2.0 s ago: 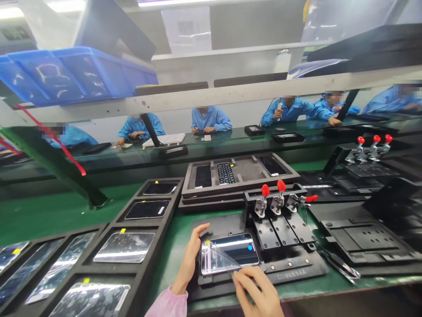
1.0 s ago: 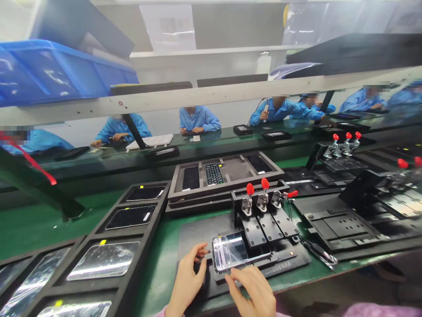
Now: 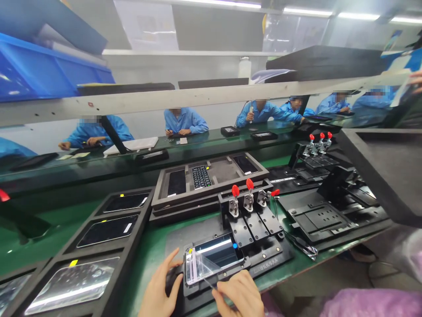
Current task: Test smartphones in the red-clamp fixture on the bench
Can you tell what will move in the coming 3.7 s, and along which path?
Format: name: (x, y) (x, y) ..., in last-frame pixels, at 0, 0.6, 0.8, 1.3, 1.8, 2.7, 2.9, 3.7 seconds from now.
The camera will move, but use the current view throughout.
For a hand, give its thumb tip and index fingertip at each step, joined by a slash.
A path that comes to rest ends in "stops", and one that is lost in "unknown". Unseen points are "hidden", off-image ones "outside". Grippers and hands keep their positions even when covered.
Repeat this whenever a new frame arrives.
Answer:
smartphone with clear protective film: (212, 258) (217, 256) (218, 256) (222, 254) (216, 258) (213, 258) (212, 259) (217, 256)
black sliding phone holder: (215, 277) (224, 275) (224, 275) (231, 272) (221, 277) stops
red-handled toggle clamp: (235, 191) (235, 191) (235, 191) (235, 191) (235, 191) (235, 191) (235, 191) (242, 221)
left hand: (180, 272)/(178, 251) (191, 270)/(185, 249) (190, 270)/(184, 249) (196, 267)/(193, 249) (179, 276)/(173, 254) (213, 290)/(201, 266) (205, 277)/(207, 272) (198, 271)/(200, 272)
right hand: (220, 289)/(220, 289) (223, 289)/(221, 290) (224, 288)/(222, 289) (225, 288)/(224, 289) (224, 292)/(221, 293) (218, 296)/(218, 277) (234, 268)/(230, 265) (244, 230)/(240, 223)

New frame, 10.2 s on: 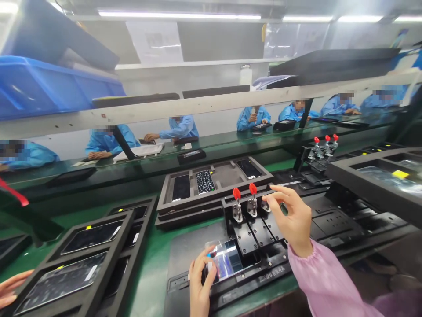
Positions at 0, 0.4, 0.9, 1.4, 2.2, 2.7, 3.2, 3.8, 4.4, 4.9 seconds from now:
smartphone with clear protective film: (226, 260) (233, 257) (242, 256) (247, 254) (228, 260) stops
black sliding phone holder: (236, 277) (249, 269) (256, 267) (260, 266) (243, 275) stops
red-handled toggle clamp: (253, 188) (253, 188) (253, 188) (253, 188) (253, 188) (253, 188) (253, 188) (258, 214) (257, 218) (257, 218)
left hand: (216, 264)/(216, 271) (227, 260)/(228, 266) (233, 259)/(233, 264) (231, 258)/(231, 263) (214, 263)/(213, 258) (224, 263)/(223, 264) (223, 262)/(223, 266) (220, 262)/(222, 264) (220, 264)/(224, 258) (221, 264)/(224, 259)
right hand: (270, 199)/(271, 190) (258, 196)/(253, 183) (253, 191)/(246, 181) (290, 256)/(292, 249) (275, 269)/(276, 259) (284, 264)/(283, 255) (265, 211)/(262, 195) (251, 247)/(253, 223) (260, 264)/(261, 228) (296, 300)/(295, 258)

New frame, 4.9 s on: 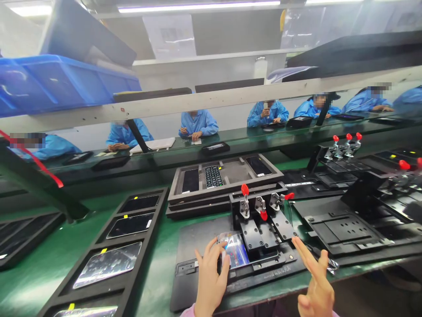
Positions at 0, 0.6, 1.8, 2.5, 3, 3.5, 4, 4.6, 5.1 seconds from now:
smartphone with clear protective film: (235, 251) (234, 252) (235, 251) (234, 251) (235, 251) (235, 250) (235, 250) (236, 251) (247, 253)
black sliding phone holder: (248, 269) (248, 269) (248, 269) (248, 269) (248, 269) (248, 269) (248, 269) (248, 269) (259, 266)
red-handled toggle clamp: (264, 216) (264, 216) (264, 216) (264, 216) (264, 216) (264, 215) (264, 215) (264, 187) (264, 187)
left hand: (226, 256)/(230, 252) (225, 256)/(226, 261) (225, 255)/(224, 259) (225, 255)/(225, 259) (225, 255)/(225, 258) (228, 257)/(229, 259) (228, 256)/(228, 259) (230, 256)/(231, 259) (235, 256)/(235, 261)
right hand: (301, 299)/(302, 258) (294, 280)/(299, 269) (297, 286)/(297, 280) (296, 283)/(295, 278) (295, 281)/(294, 275) (266, 220)/(268, 206) (263, 217)/(264, 201) (279, 216)/(276, 205) (294, 202)/(298, 189)

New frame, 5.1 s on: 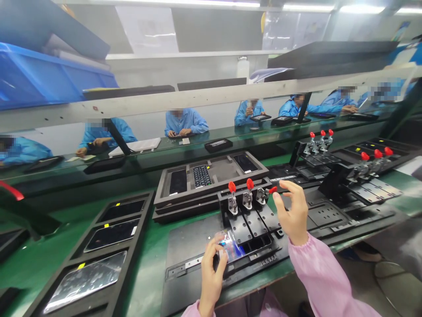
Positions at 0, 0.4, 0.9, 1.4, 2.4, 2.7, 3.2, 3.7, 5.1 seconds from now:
smartphone with clear protective film: (236, 248) (244, 245) (245, 245) (245, 246) (246, 246) (246, 246) (246, 246) (246, 246) (241, 248)
red-handled toggle clamp: (272, 190) (272, 189) (271, 208) (264, 204) (265, 205) (265, 205) (265, 205) (265, 205) (273, 207)
left hand: (224, 253)/(225, 257) (232, 248)/(232, 254) (230, 247)/(230, 252) (232, 246)/(232, 250) (206, 248)/(204, 240) (211, 252)/(207, 243) (217, 255)/(216, 248) (218, 256)/(218, 250) (223, 252)/(221, 241)
right hand: (276, 195)/(280, 183) (272, 194)/(269, 182) (277, 220)/(272, 210) (271, 218)/(266, 208) (286, 257)/(292, 246) (283, 264)/(280, 255) (283, 265)/(279, 255) (283, 264)/(279, 255) (270, 202)/(267, 193)

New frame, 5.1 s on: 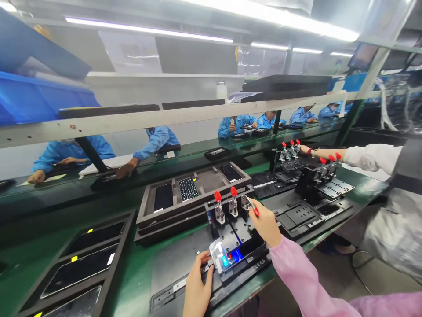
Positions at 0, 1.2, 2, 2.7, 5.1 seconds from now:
smartphone with clear protective film: (230, 257) (164, 295) (162, 296) (165, 295) (173, 298)
black sliding phone holder: (239, 267) outside outside stops
red-handled toggle clamp: (256, 211) (250, 192) (250, 192) (250, 192) hidden
left hand: (212, 264)/(210, 254) outside (126, 309)/(129, 295) (126, 310)/(129, 297) outside/(129, 305)
right hand: (253, 207)/(250, 198) (203, 294)/(195, 283) (185, 297)/(182, 297) (189, 259)/(187, 276) (194, 268)/(188, 258)

